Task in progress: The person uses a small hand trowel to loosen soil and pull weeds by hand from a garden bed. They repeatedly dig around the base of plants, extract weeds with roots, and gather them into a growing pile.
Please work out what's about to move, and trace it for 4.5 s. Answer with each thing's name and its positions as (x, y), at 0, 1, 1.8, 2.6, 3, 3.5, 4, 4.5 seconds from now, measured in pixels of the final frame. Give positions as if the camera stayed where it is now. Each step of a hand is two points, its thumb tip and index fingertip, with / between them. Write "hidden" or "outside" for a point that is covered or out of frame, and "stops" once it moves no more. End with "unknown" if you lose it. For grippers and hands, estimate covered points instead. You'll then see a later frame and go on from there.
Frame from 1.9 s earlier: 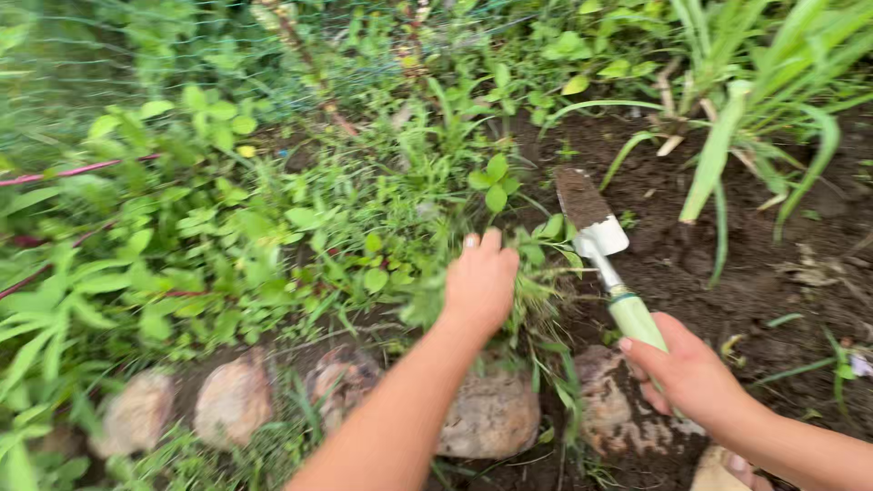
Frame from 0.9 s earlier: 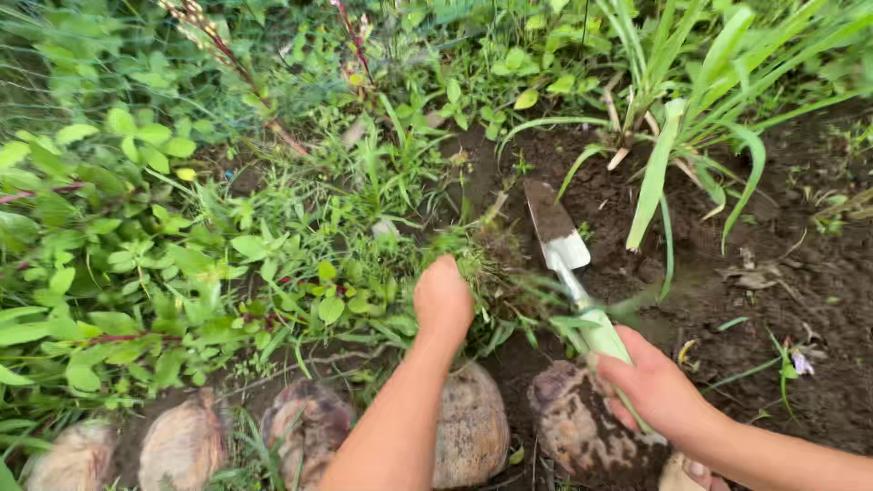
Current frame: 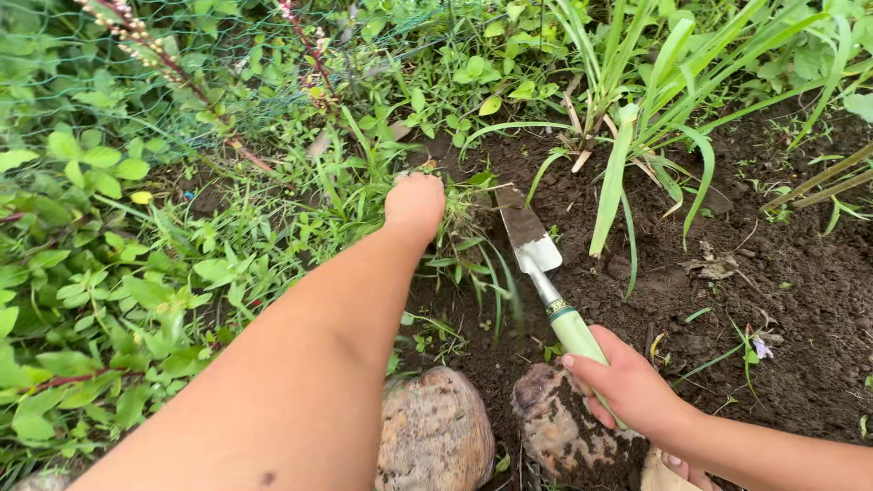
hand trowel with pale green handle: (546, 289) (547, 292) (544, 290) (545, 290) (545, 288) (498, 303) (481, 302) (483, 304)
bunch of green weeds with roots: (457, 215) (416, 278) (517, 410) (416, 378) (377, 351) (365, 397) (348, 356) (318, 369)
left hand: (430, 194)/(428, 193) (392, 273)/(386, 263) (483, 396)/(481, 382) (368, 368)/(369, 363) (335, 344)/(335, 332) (325, 403)/(322, 392) (309, 347)/(307, 340) (279, 370)/(279, 368)
right hand: (564, 356)/(571, 362) (566, 356)/(576, 361) (571, 351)/(580, 356) (570, 350)/(586, 360) (572, 349)/(586, 360) (539, 368)/(547, 340) (520, 360)/(529, 340) (524, 357)/(530, 341)

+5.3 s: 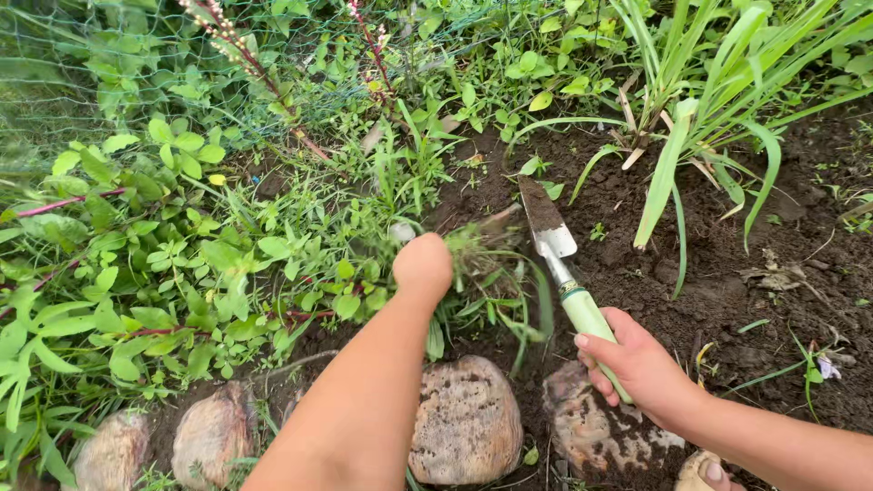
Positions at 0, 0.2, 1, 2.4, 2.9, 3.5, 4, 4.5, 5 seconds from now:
hand trowel with pale green handle: (561, 274) (560, 271) (559, 273) (559, 270) (587, 249) (524, 344) hidden hidden hidden
bunch of green weeds with roots: (471, 269) (488, 273) (461, 207) (473, 250) (506, 274) (414, 283) hidden hidden hidden
left hand: (434, 257)/(434, 256) (457, 245)/(459, 244) (427, 197)/(427, 198) (435, 235)/(434, 236) (479, 274)/(476, 265) (366, 249)/(415, 256) unknown
right hand: (577, 337)/(582, 335) (576, 337)/(581, 337) (576, 335)/(579, 332) (575, 334)/(580, 332) (612, 332)/(628, 301) outside/(657, 406) unknown

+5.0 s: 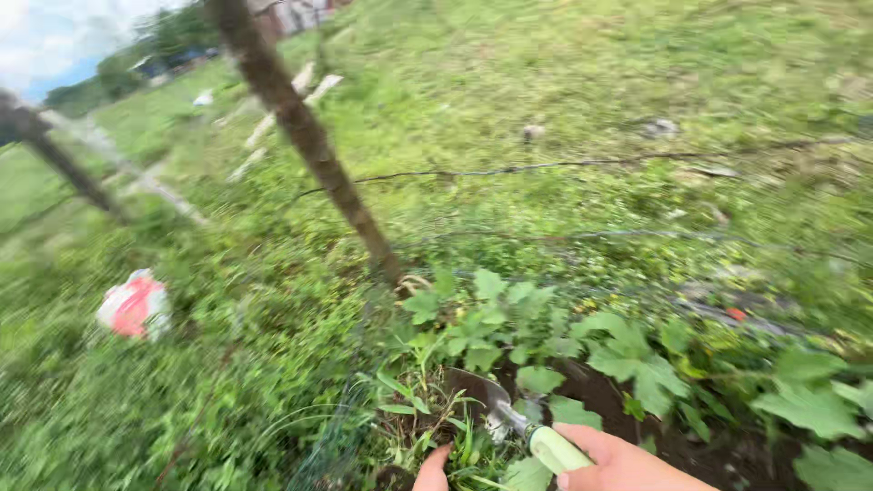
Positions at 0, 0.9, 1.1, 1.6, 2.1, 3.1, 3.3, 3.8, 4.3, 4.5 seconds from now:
hand trowel with pale green handle: (516, 420) outside outside outside outside (674, 448) (596, 460) (506, 453) (497, 410) (514, 385)
bunch of green weeds with roots: (447, 430) (626, 486) (760, 488) outside outside hidden hidden hidden hidden hidden
left hand: (448, 414)/(465, 410) (635, 477)/(648, 490) (780, 484)/outside outside outside (603, 464)/(608, 457) (551, 484)/(553, 483) (503, 488)/(498, 485) (487, 442)/(482, 443) (495, 399)/(490, 402)
right hand: (560, 484)/(544, 431) outside outside outside outside outside/(701, 477) outside/(606, 481) (538, 489)/(514, 472) (519, 427)/(502, 413) (525, 397)/(527, 389)

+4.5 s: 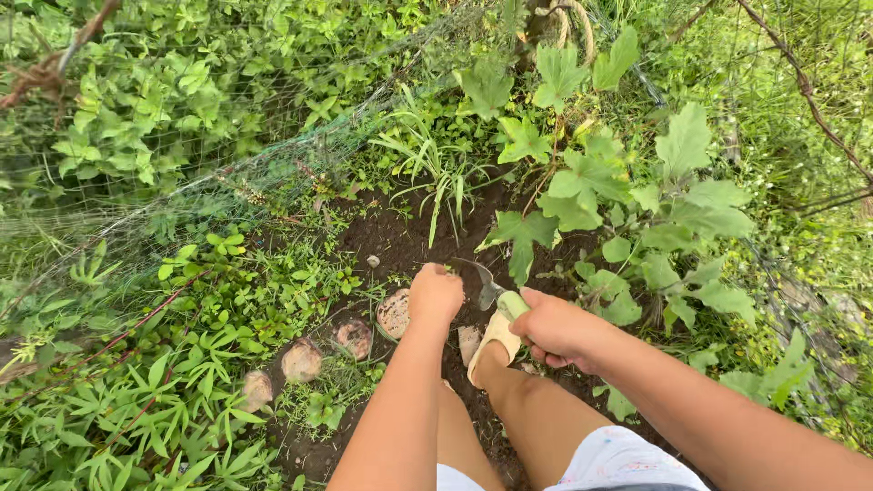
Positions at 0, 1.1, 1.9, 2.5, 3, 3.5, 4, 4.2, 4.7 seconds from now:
hand trowel with pale green handle: (496, 293) (502, 241) (499, 224) (502, 212) (488, 198) (482, 191) (485, 176) (487, 170) (477, 193)
left hand: (452, 276)/(443, 271) (417, 222)/(414, 218) (471, 214)/(476, 211) (450, 168)/(447, 163) (461, 155)/(456, 153) (452, 165)/(451, 166) (457, 146)/(460, 137) (452, 144)/(456, 132) (445, 139)/(445, 137)
right hand: (511, 325)/(511, 299) (523, 238)/(525, 237) (511, 230)/(511, 223) (516, 216)/(515, 212) (493, 208)/(497, 201) (493, 202)/(497, 204) (476, 195)/(479, 194) (482, 193)/(485, 192) (481, 195)/(484, 200)

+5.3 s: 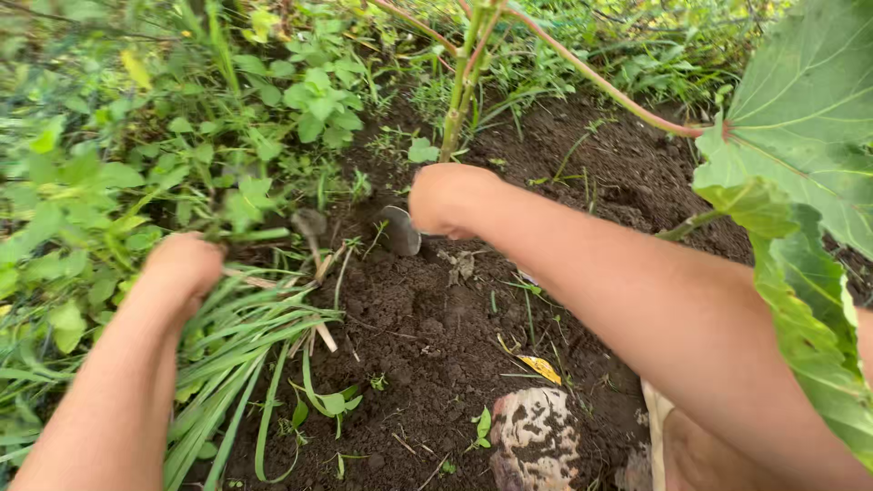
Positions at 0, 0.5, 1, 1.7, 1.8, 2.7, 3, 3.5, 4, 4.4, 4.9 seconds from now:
left hand: (202, 273)/(215, 260) (257, 232)/(254, 232) (265, 246)/(268, 242) (221, 188)/(219, 183) (210, 195)/(204, 188) (317, 195)/(317, 189) (381, 165)/(369, 157) (314, 178)/(305, 168) (328, 196)/(321, 196) (344, 189)/(338, 191) (377, 152)/(376, 154)
right hand: (441, 215)/(452, 221) (445, 218)/(459, 224) (444, 216)/(450, 226) (429, 220)/(435, 231) (435, 225)/(435, 227) (433, 228)/(435, 232) (432, 224)/(426, 227) (429, 231)/(424, 228) (437, 240)/(432, 240) (421, 241)/(420, 230) (424, 262)/(428, 255)

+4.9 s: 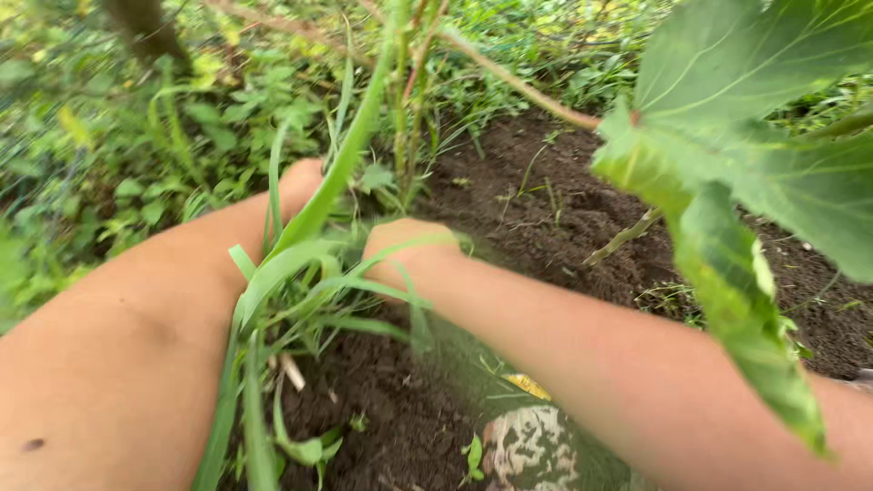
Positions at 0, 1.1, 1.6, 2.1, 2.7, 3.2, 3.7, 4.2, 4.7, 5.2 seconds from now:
hand trowel with pale green handle: hidden hidden hidden hidden (379, 246) hidden hidden hidden hidden (360, 268)
left hand: (341, 186)/(341, 188) (347, 219)/(338, 217) (171, 265)/(163, 267) (245, 205)/(238, 211) (279, 218)/(288, 208) (296, 192)/(298, 181) (282, 185)/(279, 187) (264, 209)/(263, 196) (243, 194)/(243, 195) (203, 308)/(202, 321)
right hand: (388, 290)/(393, 282) (386, 262)/(387, 251) (397, 265)/(407, 260) (393, 264)/(388, 260) (392, 253)/(411, 248) (392, 234)/(400, 237) (380, 262)/(394, 259) (376, 260)/(381, 258) (388, 268)/(389, 267) (379, 257)/(397, 259)

